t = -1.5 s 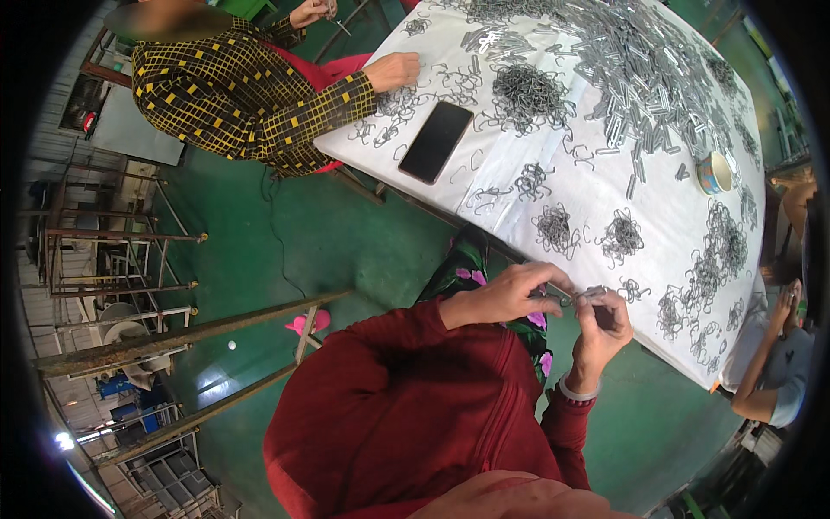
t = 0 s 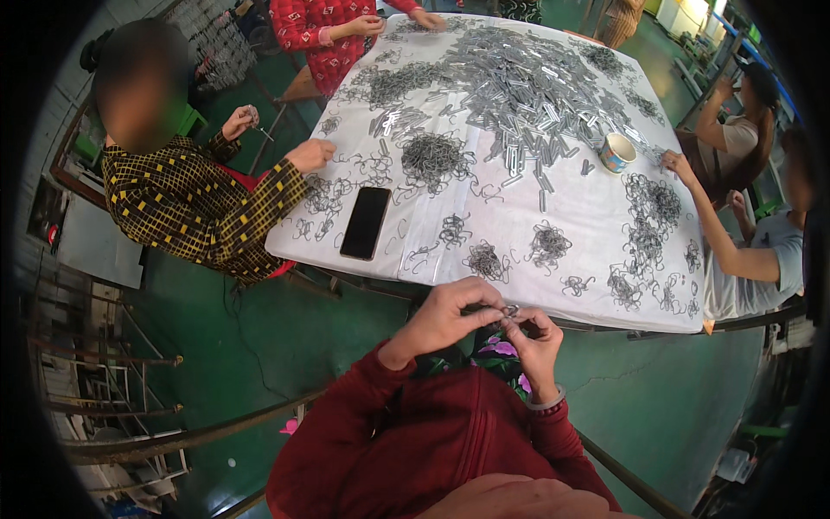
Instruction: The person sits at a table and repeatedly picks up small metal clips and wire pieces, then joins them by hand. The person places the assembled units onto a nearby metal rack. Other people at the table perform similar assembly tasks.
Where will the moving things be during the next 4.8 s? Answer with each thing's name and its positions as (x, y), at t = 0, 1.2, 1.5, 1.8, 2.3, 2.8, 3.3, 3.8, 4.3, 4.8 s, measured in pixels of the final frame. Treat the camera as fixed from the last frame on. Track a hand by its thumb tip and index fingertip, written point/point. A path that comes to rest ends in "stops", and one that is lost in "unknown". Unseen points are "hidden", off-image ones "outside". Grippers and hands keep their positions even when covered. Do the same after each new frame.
chain of metal clips and wire hooks: (508, 313) (513, 308) (508, 309) (512, 306) (522, 299) (528, 307) (519, 309) (519, 306) (523, 315) (520, 318)
flat slotted metal clip: (542, 200) (542, 200) (544, 183) (535, 223) (539, 284) hidden hidden hidden hidden hidden
curved wire hook: hidden hidden hidden hidden hidden (452, 166) (503, 235) (525, 294) hidden hidden
left hand: (495, 316)/(498, 308) (506, 312)/(511, 307) (502, 314)/(504, 310) (508, 313)/(510, 307) (518, 304)/(519, 285) (463, 181)/(458, 177) (497, 244)/(498, 243) (518, 299)/(516, 295) (518, 321)/(515, 315) (519, 319)/(518, 314)
right hand: (504, 323)/(511, 319) (556, 273)/(557, 267) (543, 197)/(548, 196) (543, 229)/(538, 219) (539, 298)/(547, 284) (529, 315)/(536, 303) (527, 315)/(532, 304) (519, 320)/(529, 305) (558, 186)/(555, 185) (546, 193)/(550, 188)

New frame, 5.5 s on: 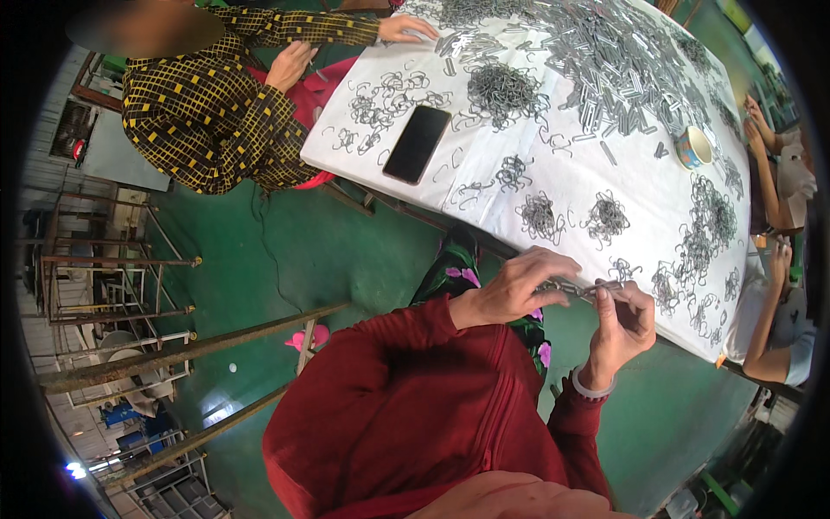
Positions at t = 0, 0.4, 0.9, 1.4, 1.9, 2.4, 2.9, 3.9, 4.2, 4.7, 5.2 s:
chain of metal clips and wire hooks: (577, 289) (581, 288) (574, 296) (559, 295) (554, 284) (544, 294) (542, 286) (556, 277) (552, 275) (559, 275) (553, 264)
flat slotted metal clip: (608, 153) (608, 153) (608, 153) (608, 153) (608, 153) (608, 153) (607, 176) (567, 272) (562, 271) hidden hidden
curved wire hook: hidden hidden (504, 92) (543, 158) (562, 277) hidden hidden hidden hidden hidden hidden
left hand: (567, 287)/(569, 272) (507, 130)/(505, 129) (512, 115)/(511, 112) (536, 164)/(535, 161) (551, 285)/(551, 276) (537, 299)/(538, 293) (540, 292)/(542, 284) (491, 128)/(485, 124) (477, 116)/(479, 112) (552, 280)/(553, 270) (543, 268)/(542, 263)
right hand: (598, 291)/(615, 294) (591, 290)/(607, 292) (580, 296)/(597, 296) (559, 304)/(569, 297) (555, 292)/(567, 274) (621, 204)/(621, 192) (610, 182)/(613, 176) (558, 284)/(571, 272) (560, 283)/(569, 273) (559, 282)/(571, 271) (597, 251)/(598, 238)

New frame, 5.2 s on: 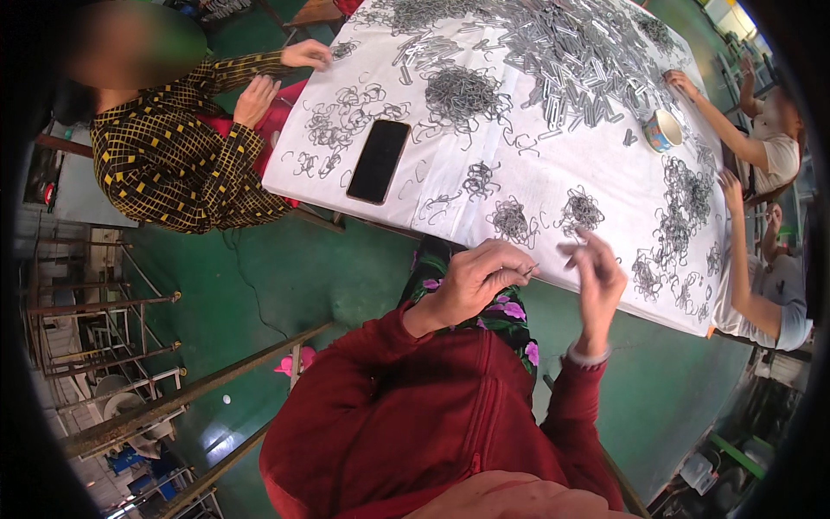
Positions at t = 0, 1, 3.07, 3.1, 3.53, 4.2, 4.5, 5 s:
chain of metal clips and wire hooks: (530, 271) (553, 272) (534, 283) (529, 288) (524, 297) (530, 264) (537, 263) (528, 273)
flat slotted metal clip: (550, 134) (567, 261) hidden hidden hidden hidden hidden hidden
flat slotted metal clip: hidden hidden hidden hidden (557, 106) (550, 208) (549, 246) (539, 260)
left hand: (521, 276)/(519, 271) (545, 285)/(543, 275) (521, 287)/(519, 282) (521, 289)/(518, 285) (521, 296)/(516, 293) (526, 270)/(523, 266) (529, 276)/(529, 264) (458, 122)/(449, 126)
right hand: (575, 252)/(574, 238) (563, 271)/(577, 257) (552, 275)/(574, 243) (566, 264)/(583, 235) (556, 109)/(564, 96) (550, 219)/(559, 199) (546, 259)/(560, 244) (534, 275)/(548, 261)

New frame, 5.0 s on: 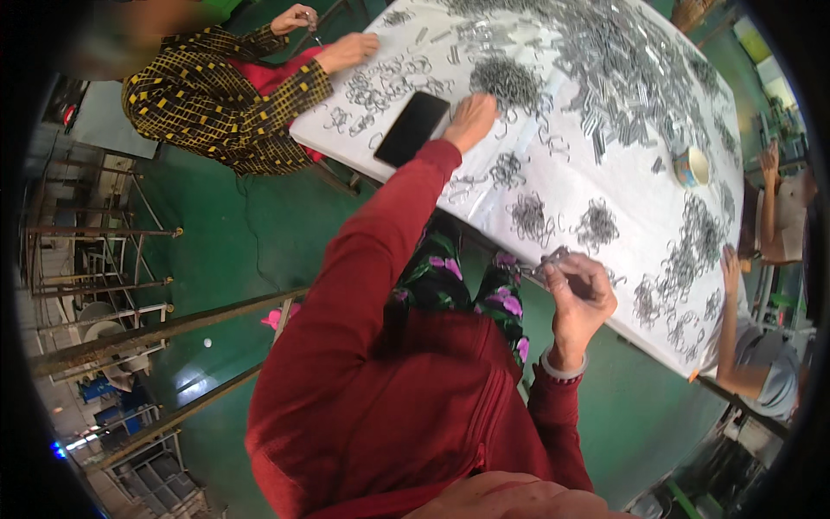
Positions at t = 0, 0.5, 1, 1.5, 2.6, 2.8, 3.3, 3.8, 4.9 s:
chain of metal clips and wire hooks: (542, 266) (546, 269) (569, 282) (635, 490) outside outside outside hidden hidden
flat slotted metal clip: (555, 256) (585, 255) hidden hidden hidden hidden hidden hidden hidden
left hand: (497, 109)/(488, 111) (506, 104)/(508, 91) (595, 272)/(602, 258) (700, 455)/(714, 452) (577, 308)/(582, 305) (575, 305)/(580, 303) (574, 301)/(579, 300) (576, 311)/(583, 306) (487, 291)/(498, 276)
right hand: (547, 269)/(564, 258) (579, 260)/(601, 232) (595, 279)/(618, 260) (674, 478)/(684, 491) unknown

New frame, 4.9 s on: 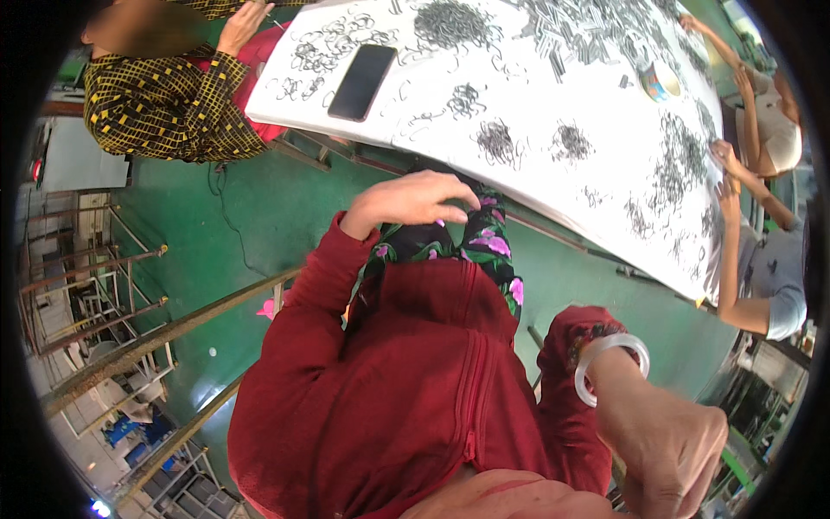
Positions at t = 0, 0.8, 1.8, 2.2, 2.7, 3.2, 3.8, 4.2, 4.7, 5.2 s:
chain of metal clips and wire hooks: hidden hidden hidden (542, 88) (525, 125) (523, 151) (512, 145) (512, 149) (535, 157) (576, 146)
flat slotted metal clip: hidden hidden hidden hidden (547, 87) (547, 87) (546, 85) (543, 85) (561, 135) (592, 138)
curved wire hook: hidden hidden (500, 24) (489, 92) (516, 111) hidden hidden hidden hidden hidden
left hand: (462, 222)/(472, 207) (489, 31)/(489, 28) (493, 31)/(496, 29) (487, 100)/(486, 96) (511, 120)/(512, 111) (519, 153)/(518, 148) (505, 146)/(510, 140) (517, 149)/(516, 144) (536, 161)/(534, 152) (486, 52)/(488, 47)
right hand: (668, 502)/(639, 502) (706, 337)/(691, 336) (561, 66)/(569, 55) (543, 79)/(543, 74) (534, 117)/(534, 111) (533, 153)/(534, 145) (550, 96)/(555, 87) (549, 99)/(546, 82) (560, 148)/(574, 130) (582, 151)/(601, 135)

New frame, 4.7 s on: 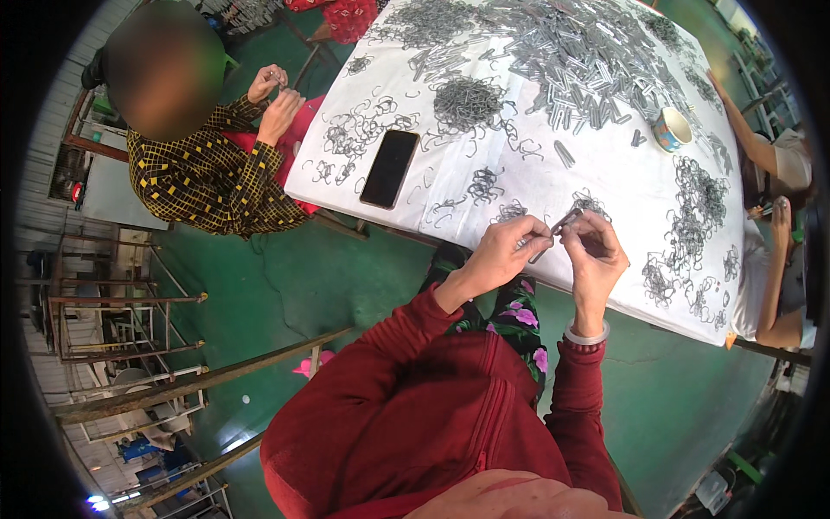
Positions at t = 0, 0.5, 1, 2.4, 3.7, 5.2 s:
chain of metal clips and wire hooks: (545, 243) (581, 230) (547, 260) (530, 293) (555, 294) (534, 289)
flat slotted metal clip: (567, 221) (594, 221) (563, 248) hidden hidden hidden
flat slotted metal clip: (567, 153) (567, 153) (567, 153) (574, 153) (563, 286) hidden
curved wire hook: hidden (504, 122) (539, 181) hidden hidden hidden
left hand: (546, 247)/(545, 237) (500, 132)/(502, 126) (527, 180)/(532, 178) (526, 297)/(528, 291) (490, 126)/(487, 125) (521, 290)/(526, 283)
right hand: (568, 232)/(580, 212) (587, 234)/(605, 215) (564, 257)/(577, 240) (579, 163)/(578, 157) (556, 303)/(566, 290) (536, 303)/(568, 271)

